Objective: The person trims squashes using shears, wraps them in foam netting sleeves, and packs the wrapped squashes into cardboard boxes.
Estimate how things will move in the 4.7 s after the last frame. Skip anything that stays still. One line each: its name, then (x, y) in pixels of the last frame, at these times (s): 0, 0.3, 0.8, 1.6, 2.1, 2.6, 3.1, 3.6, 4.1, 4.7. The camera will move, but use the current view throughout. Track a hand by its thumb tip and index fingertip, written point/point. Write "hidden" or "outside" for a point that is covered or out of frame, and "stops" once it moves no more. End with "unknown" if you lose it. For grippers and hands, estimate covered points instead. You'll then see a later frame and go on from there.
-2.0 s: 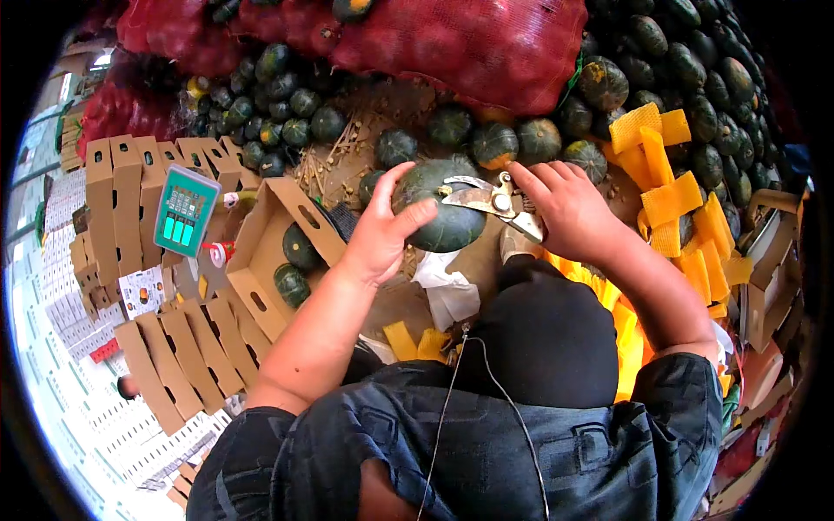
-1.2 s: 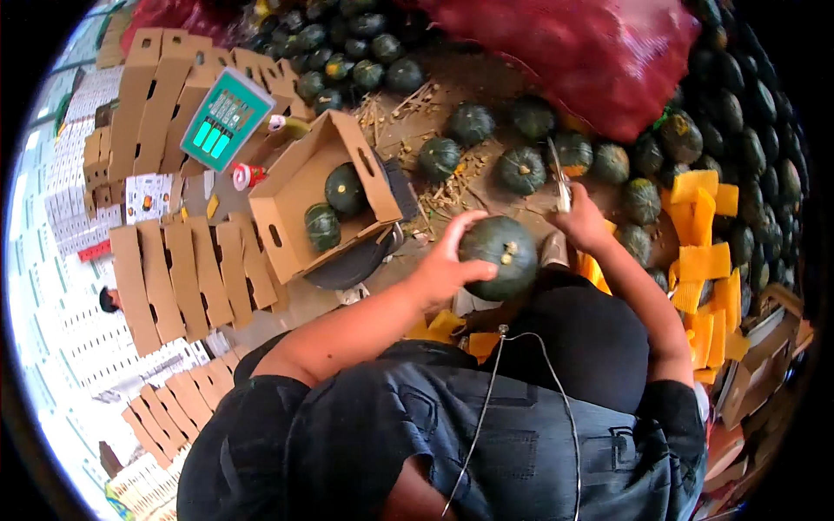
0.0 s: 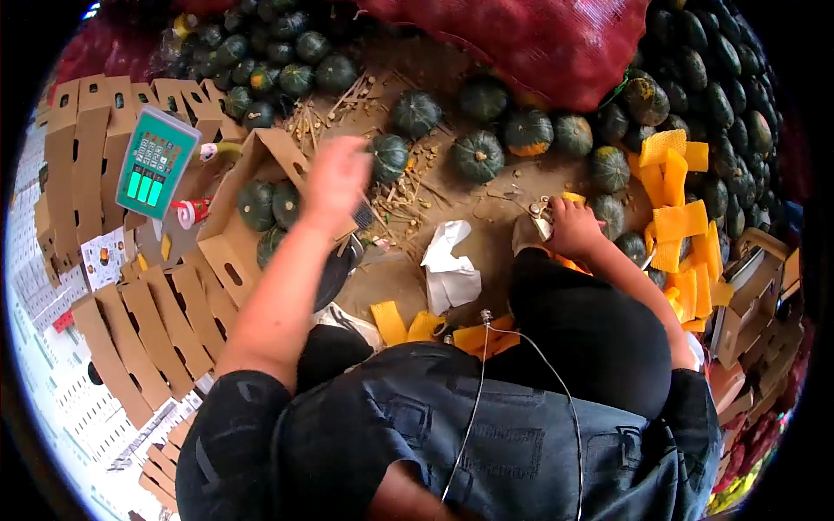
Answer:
metal shears with pink handles: (542, 216) (540, 220) (525, 174) (552, 194) (528, 190) (510, 177) (527, 202) (526, 214) (526, 200) (526, 200)
green ribbed squash: (478, 156) (470, 159) (493, 145) (483, 186) (475, 169) (444, 174) (225, 263) (232, 265) (239, 266) (239, 266)
green squash with an orange patch: (528, 133) (528, 133) (528, 133) (528, 133) (528, 133) (528, 133) (528, 133) (528, 133) (508, 117) (407, 192)
left hand: (364, 161)/(362, 142) (480, 165)/(445, 133) (467, 150)/(463, 144) (491, 180)/(466, 155) (492, 182)/(454, 148) (461, 186)/(414, 147) (219, 263)/(211, 259) (276, 163)/(269, 158) (403, 215)/(400, 192) (405, 193)/(385, 159)
right hand: (546, 242)/(555, 204) (547, 252)/(554, 208) (544, 203)/(546, 154) (554, 229)/(566, 183) (554, 208)/(545, 160) (529, 201)/(529, 171) (526, 231)/(530, 188) (536, 250)/(534, 198) (513, 146)/(509, 110) (495, 171)/(486, 148)

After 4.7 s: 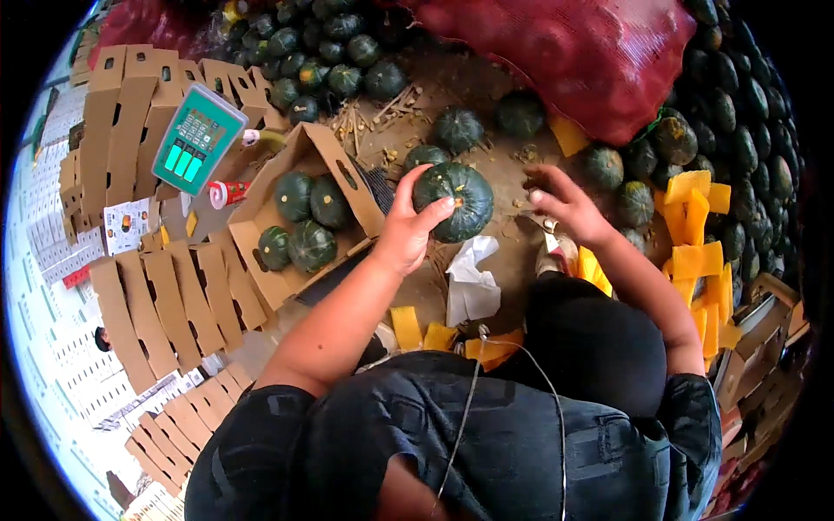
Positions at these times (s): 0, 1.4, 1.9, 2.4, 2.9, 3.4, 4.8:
green squash with an orange patch: (452, 202) (504, 140) (531, 144) (509, 220) (297, 223) stops
dark green squash with a stem: (425, 159) (430, 160) (474, 167) (518, 176) (559, 186) stops
yellow-mottled green squash: (674, 138) (674, 138) (674, 138) (674, 138) (674, 138) (674, 138) (653, 179)
left hand: (450, 203)/(434, 168) (405, 142)/(434, 142) (471, 123)/(453, 117) (511, 252)/(490, 185) (290, 233)/(274, 219) (423, 293)/(423, 275) (578, 234)/(567, 176)
right hand: (533, 193)/(527, 171) (526, 116)/(495, 119) (549, 116)/(523, 118) (519, 156)/(521, 168) (568, 231)/(576, 231) (579, 257)/(587, 249) (655, 197)/(659, 162)

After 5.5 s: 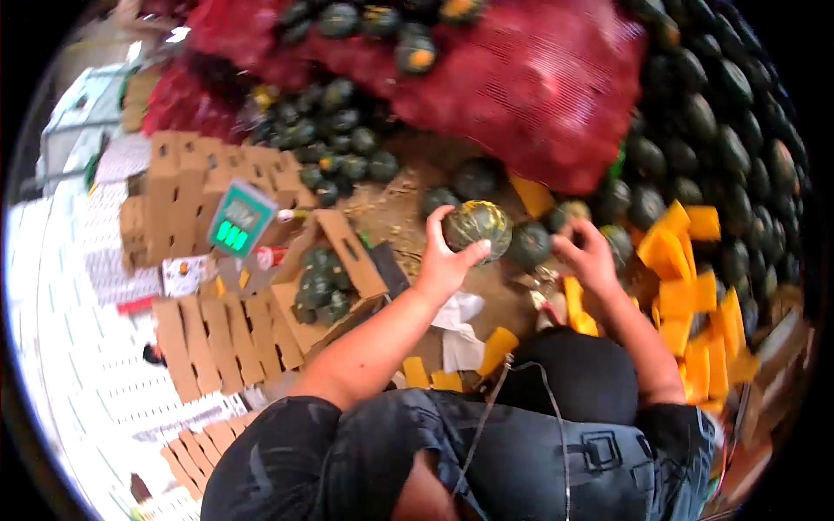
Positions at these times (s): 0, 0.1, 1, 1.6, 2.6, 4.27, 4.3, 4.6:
yellow-mottled green squash: (477, 232) (424, 211) hidden hidden hidden hidden hidden hidden
large dark green squash: hidden hidden (708, 287) (704, 251) (524, 268) (463, 259) stops
dark green squash: hidden hidden hidden (746, 315) (746, 315) (740, 308) (743, 303) (647, 112)
bunch of yellow foam net sleeves: (674, 238) (674, 238) (659, 273) (655, 265) stops
left hand: (483, 247)/(450, 208) (418, 206)/(401, 202) (405, 270)/(403, 256) (425, 281)/(425, 266) (501, 202)/(552, 231) (441, 206)/(486, 232) (441, 206)/(487, 233) (445, 212)/(492, 234)
right hand: (554, 242)/(563, 238) (566, 254)/(570, 251) (622, 274)/(646, 259) (699, 259)/(708, 265) (754, 312)/(755, 328) (741, 308)/(738, 319) (747, 313)/(741, 312) (692, 343)/(709, 346)

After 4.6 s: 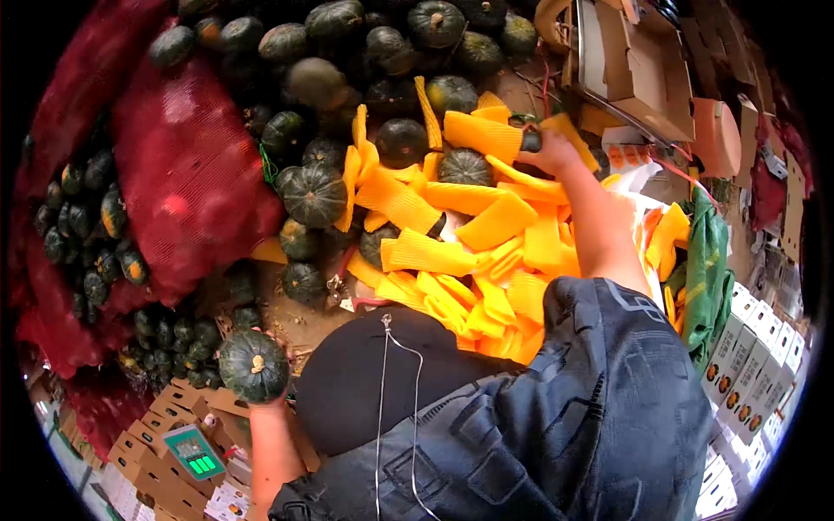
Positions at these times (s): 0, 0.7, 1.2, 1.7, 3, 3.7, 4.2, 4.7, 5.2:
metal shears with pink handles: (338, 280) (338, 280) (338, 280) (338, 280) (284, 338) (240, 314) (240, 321) (269, 313) (334, 264)
large dark green squash: (254, 366) (256, 383) (255, 380) (262, 373) (248, 392) (228, 388) (229, 388) (251, 381) (271, 437)
dark green squash: (594, 161) (588, 161) (451, 35) hidden hidden hidden hidden hidden hidden
left hand: (220, 348)/(253, 325) (218, 367)/(250, 342) (215, 370)/(252, 338) (223, 368)/(260, 333) (227, 394)/(254, 355) (242, 389)/(230, 363) (246, 381)/(224, 367) (238, 370)/(237, 353) (264, 417)/(252, 393)
right hand: (519, 156)/(543, 134) (584, 155)/(599, 158) (521, 75)/(494, 79) (464, 168)/(481, 147) (310, 330)/(264, 321) (242, 339)/(239, 336) (245, 359)/(244, 340) (282, 349)/(268, 315) (282, 414)/(247, 378)

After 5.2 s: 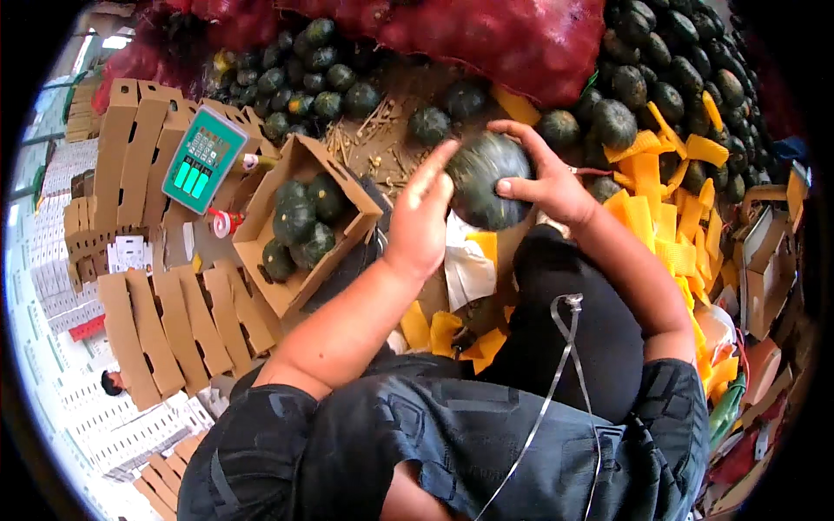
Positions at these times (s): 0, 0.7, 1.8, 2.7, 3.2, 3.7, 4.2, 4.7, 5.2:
large dark green squash: (490, 181) (443, 169) (431, 162) (427, 160) (433, 158) (446, 188) (331, 202) (310, 196) (310, 196)
open cardboard box: (305, 224) (305, 224) (305, 224) (305, 224) (305, 224) (305, 224) (305, 224) (283, 224) (313, 216)
left hand: (448, 172)/(456, 146) (424, 160)/(431, 142) (411, 160)/(405, 144) (399, 153)/(411, 140) (421, 163)/(416, 145) (403, 175)/(424, 173) (317, 204)/(304, 206) (346, 244)/(341, 233) (267, 252)/(259, 245)
right hand: (497, 187)/(491, 128) (453, 123)/(432, 123) (476, 170)/(453, 126) (464, 168)/(448, 117) (463, 173)/(448, 118) (460, 138)/(443, 148) (484, 159)/(474, 155) (506, 149)/(496, 158) (539, 216)/(531, 197)

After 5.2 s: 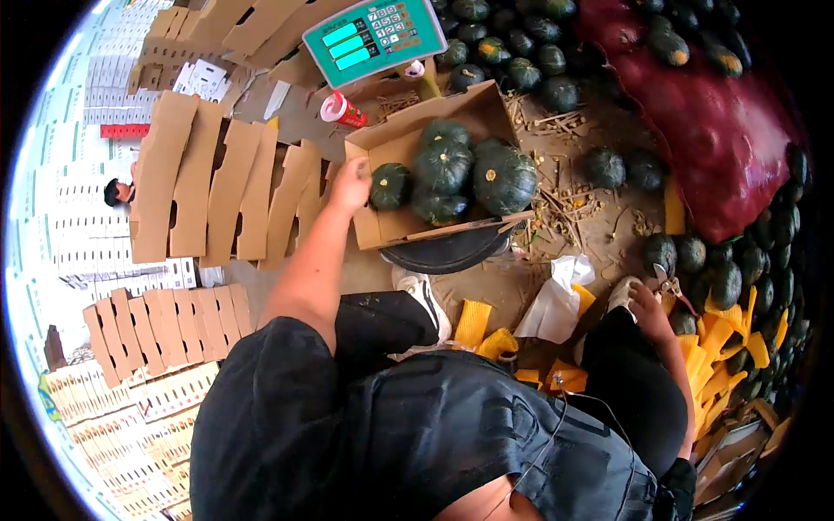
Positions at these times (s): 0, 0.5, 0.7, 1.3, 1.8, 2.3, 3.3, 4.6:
green squash with an orange patch: (443, 165) (435, 160) (406, 150) (383, 164) stops
large dark green squash: (504, 180) (504, 180) (504, 180) (488, 142) (428, 99) (490, 160) (460, 131) (460, 131)
yellow foam net sleeve: hidden hidden hidden hidden hidden hidden (670, 337) (530, 319)
left hand: (368, 172)/(362, 160) (442, 165)/(416, 149) (404, 140)/(388, 140) (498, 139)/(467, 121) (445, 101)/(410, 89) (491, 144)/(477, 118) (435, 233)/(436, 200) (400, 383)/(431, 351)
right hand: (630, 306)/(632, 284) (627, 303)/(626, 293) (627, 301)/(626, 291) (629, 306)/(629, 294) (629, 308)/(630, 300) (628, 314)/(630, 305) (658, 361)/(680, 357) (472, 388)/(476, 362)

